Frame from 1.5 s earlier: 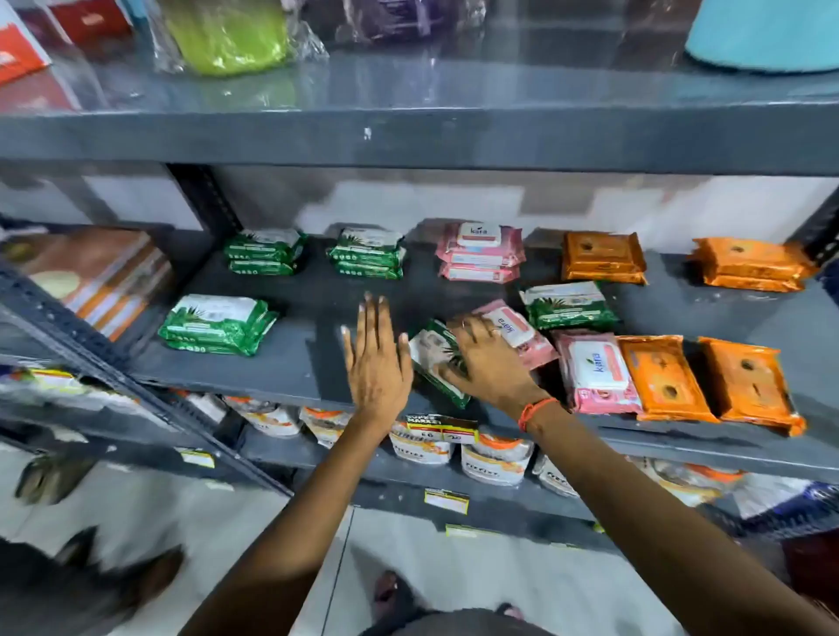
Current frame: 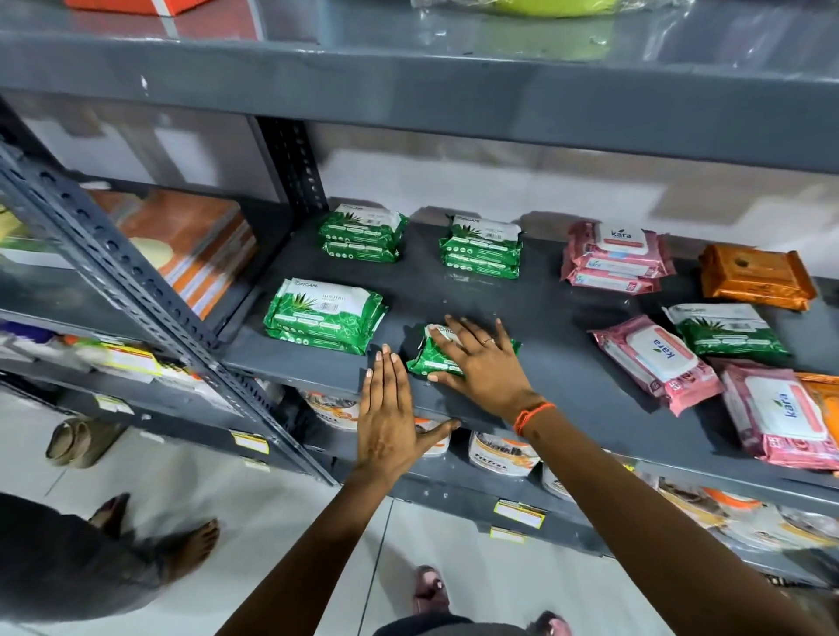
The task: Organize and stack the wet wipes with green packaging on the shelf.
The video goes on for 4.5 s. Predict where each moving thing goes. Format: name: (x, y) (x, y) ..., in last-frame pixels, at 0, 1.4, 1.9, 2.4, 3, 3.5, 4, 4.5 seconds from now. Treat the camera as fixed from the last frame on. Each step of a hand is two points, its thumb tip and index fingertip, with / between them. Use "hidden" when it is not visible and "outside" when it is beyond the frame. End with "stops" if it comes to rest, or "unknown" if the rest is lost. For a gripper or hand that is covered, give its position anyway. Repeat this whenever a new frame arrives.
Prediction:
green wet wipes pack: (452, 354) (460, 362) (460, 362) (460, 362) (460, 362) (460, 362) (462, 366) (512, 379)
green wet wipes pack: (725, 330) (714, 330) (709, 304) (671, 302) (464, 338) (461, 343) (465, 337) (478, 340)
left hand: (457, 418)/(393, 357) (611, 406)/(578, 370) (609, 404)/(576, 370) (591, 402)/(556, 361) (428, 396)/(384, 352) (422, 338)/(399, 317) (436, 327)/(414, 329) (485, 333)/(439, 301)
right hand: (433, 374)/(433, 325) (715, 351)/(702, 302) (732, 339)/(702, 312) (664, 321)/(652, 284) (461, 368)/(451, 315) (496, 313)/(518, 299) (498, 334)/(514, 330) (600, 357)/(641, 317)

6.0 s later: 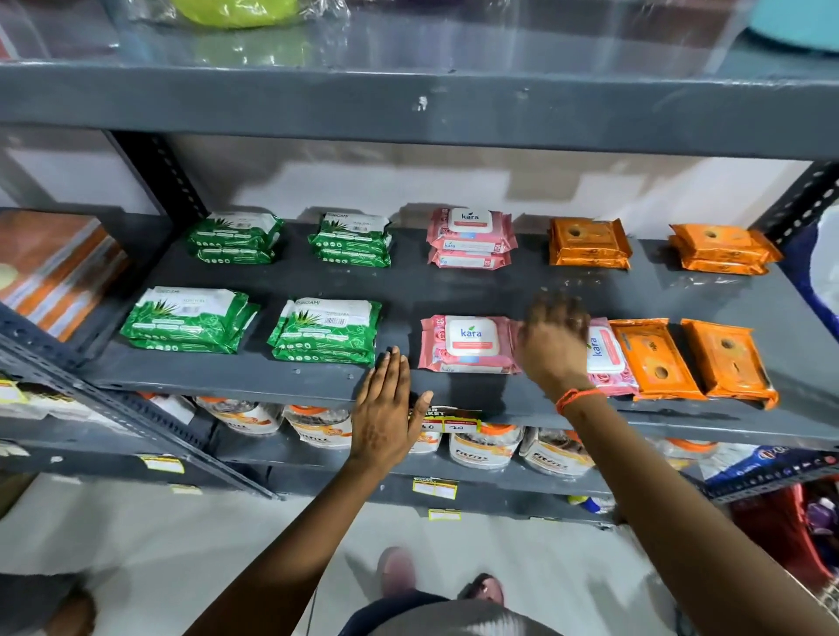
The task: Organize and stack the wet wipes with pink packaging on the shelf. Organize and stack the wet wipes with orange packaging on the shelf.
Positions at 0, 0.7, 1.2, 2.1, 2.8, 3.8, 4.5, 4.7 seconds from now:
pink wet wipes pack: (469, 344) (469, 344) (469, 344) (469, 359) (482, 361) (469, 356) stops
pink wet wipes packs with white lid: (596, 357) (478, 327) (477, 336) (470, 325) (475, 324) (465, 318) stops
left hand: (426, 388)/(400, 363) (425, 387)/(401, 359) (430, 384)/(400, 354) (435, 317)/(426, 297) (439, 319)/(423, 301) (426, 309)/(424, 296) (439, 309)/(424, 286) (527, 331)/(520, 296)
right hand: (529, 337)/(550, 303) (470, 352)/(480, 293) (483, 307)/(496, 320) (504, 306)/(499, 311) (504, 300)/(499, 299) (497, 310)/(509, 298) (522, 291)/(526, 290) (576, 306)/(597, 286)

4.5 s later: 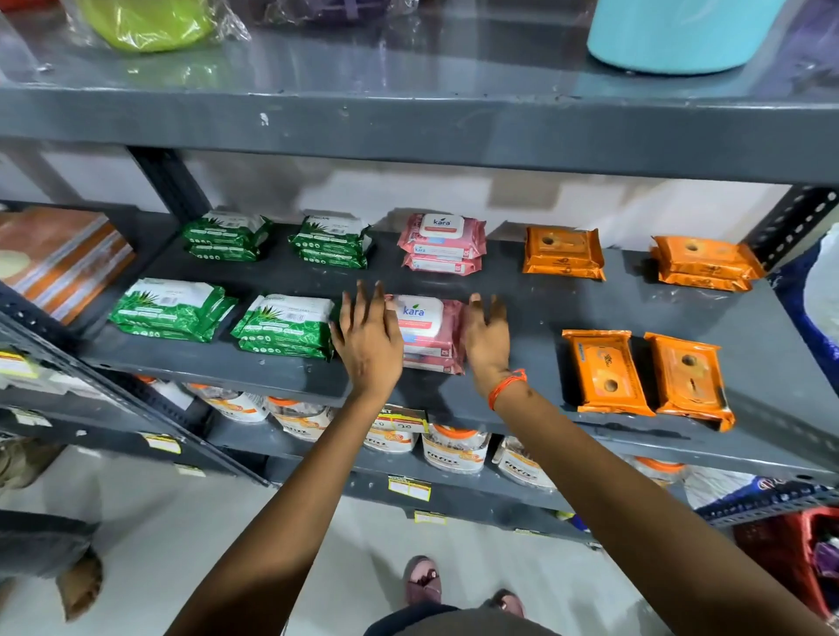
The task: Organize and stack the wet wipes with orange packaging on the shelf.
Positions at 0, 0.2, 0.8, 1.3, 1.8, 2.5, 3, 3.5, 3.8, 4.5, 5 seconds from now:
orange wet wipes pack: (607, 372) (607, 372) (565, 357) (572, 355) (571, 363) (572, 356) (626, 377) (672, 400) stops
orange wet wipes pack: (688, 379) (688, 379) (688, 379) (688, 379) (688, 379) (688, 379) (688, 379) (684, 373) (647, 344) (598, 355) (585, 358)
left hand: (386, 309)/(377, 287) (463, 335)/(461, 301) (528, 402)/(497, 365) (527, 401)/(496, 364) (527, 403)/(497, 364) (530, 405)/(502, 358) (539, 442)/(505, 365) (535, 442)/(508, 364) stops
right hand: (472, 297)/(484, 296) (525, 313)/(552, 295) (550, 389)/(600, 330) (547, 366)/(608, 332) (562, 405)/(552, 340) (574, 386)/(562, 331) (586, 400)/(569, 337) (654, 389)/(696, 360) (617, 355)/(651, 333) (622, 382)/(567, 333) (569, 383)/(565, 328)

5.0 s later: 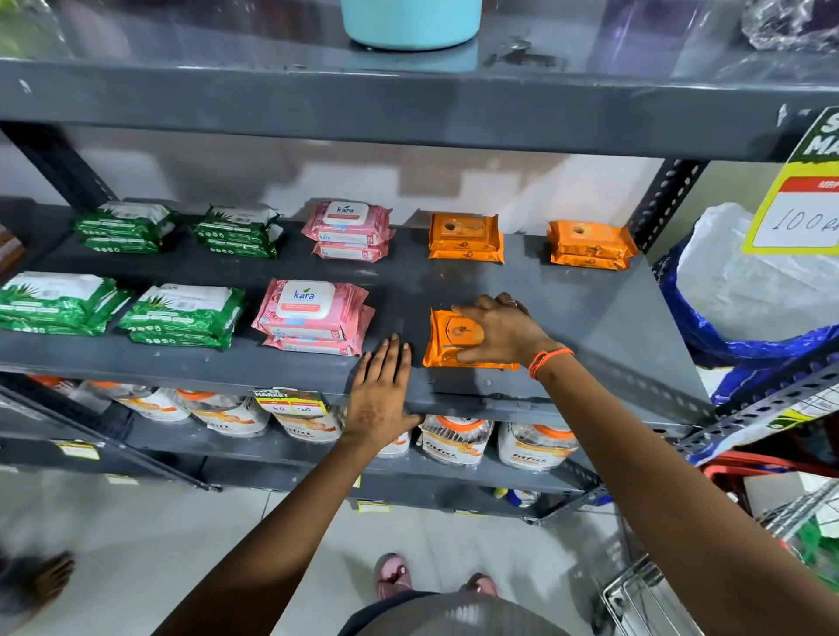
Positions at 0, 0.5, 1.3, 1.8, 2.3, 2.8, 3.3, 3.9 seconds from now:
left hand: (429, 415)/(404, 343) (432, 417)/(405, 345) (462, 395)/(415, 336) (463, 395)/(413, 338) (462, 396)/(414, 340) (462, 387)/(415, 334) (439, 330)/(439, 319) (430, 318)/(424, 312)
right hand: (454, 357)/(457, 307) (449, 355)/(460, 304) (486, 333)/(506, 309) (452, 331)/(487, 300) (473, 369)/(445, 318) (451, 361)/(462, 304) (502, 333)/(497, 324) (505, 317)/(518, 308)

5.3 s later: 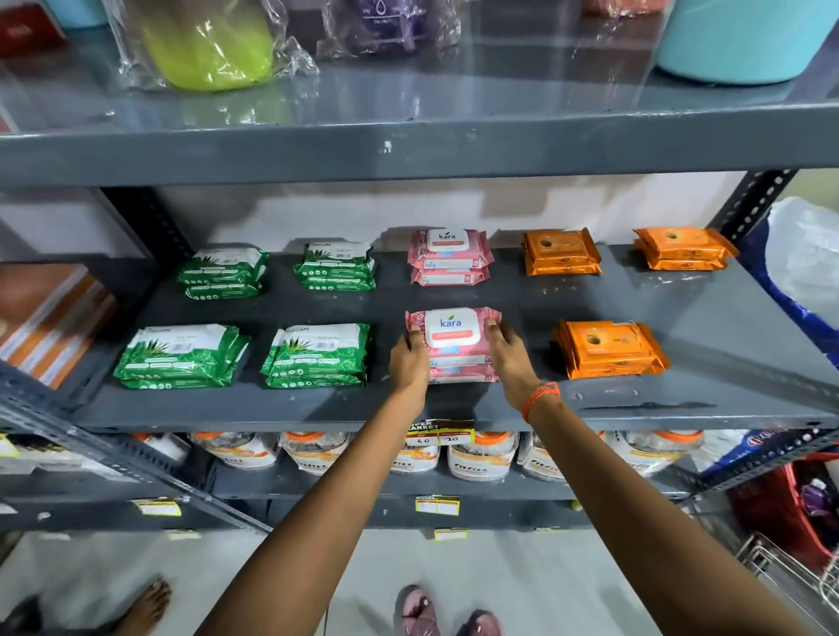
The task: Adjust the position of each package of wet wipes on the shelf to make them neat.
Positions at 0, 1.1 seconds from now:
left hand: (414, 329)/(425, 339) (272, 351)/(273, 357)
right hand: (488, 317)/(482, 324) (345, 348)/(365, 344)

